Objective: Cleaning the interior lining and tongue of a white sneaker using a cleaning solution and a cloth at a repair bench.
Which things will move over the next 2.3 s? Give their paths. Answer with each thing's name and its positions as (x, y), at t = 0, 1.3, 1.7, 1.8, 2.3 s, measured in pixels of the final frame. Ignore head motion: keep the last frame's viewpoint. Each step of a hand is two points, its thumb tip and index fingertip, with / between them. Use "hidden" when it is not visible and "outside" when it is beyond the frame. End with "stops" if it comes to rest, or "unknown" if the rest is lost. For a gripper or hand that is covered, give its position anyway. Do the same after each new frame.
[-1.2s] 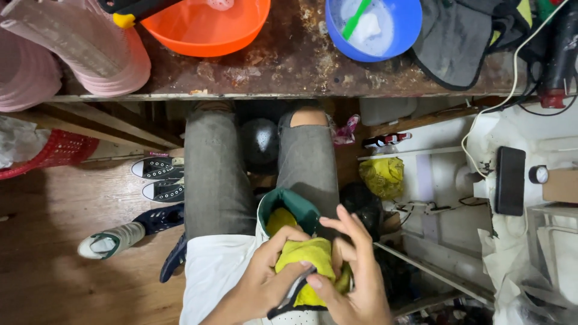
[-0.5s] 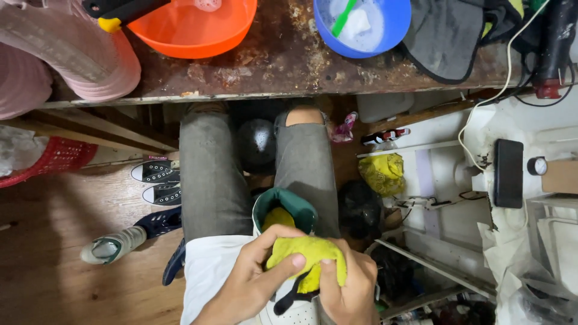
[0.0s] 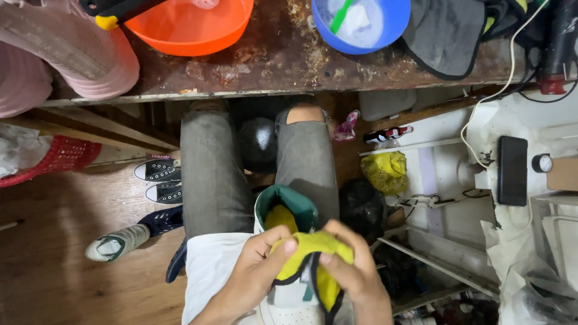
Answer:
yellow and gray microfiber cloth: (312, 257) (418, 243) (553, 10) outside outside
white sneaker with green lining: (289, 244) hidden (298, 230) (304, 237) (303, 241)
right hand: (321, 255)/(321, 250) (470, 261)/(461, 231) outside (513, 13)/outside (349, 212)/(332, 186)

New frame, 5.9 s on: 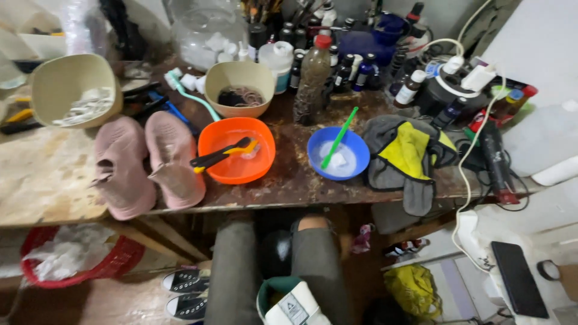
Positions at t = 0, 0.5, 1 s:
white sneaker with green lining: hidden (299, 275) (298, 305)

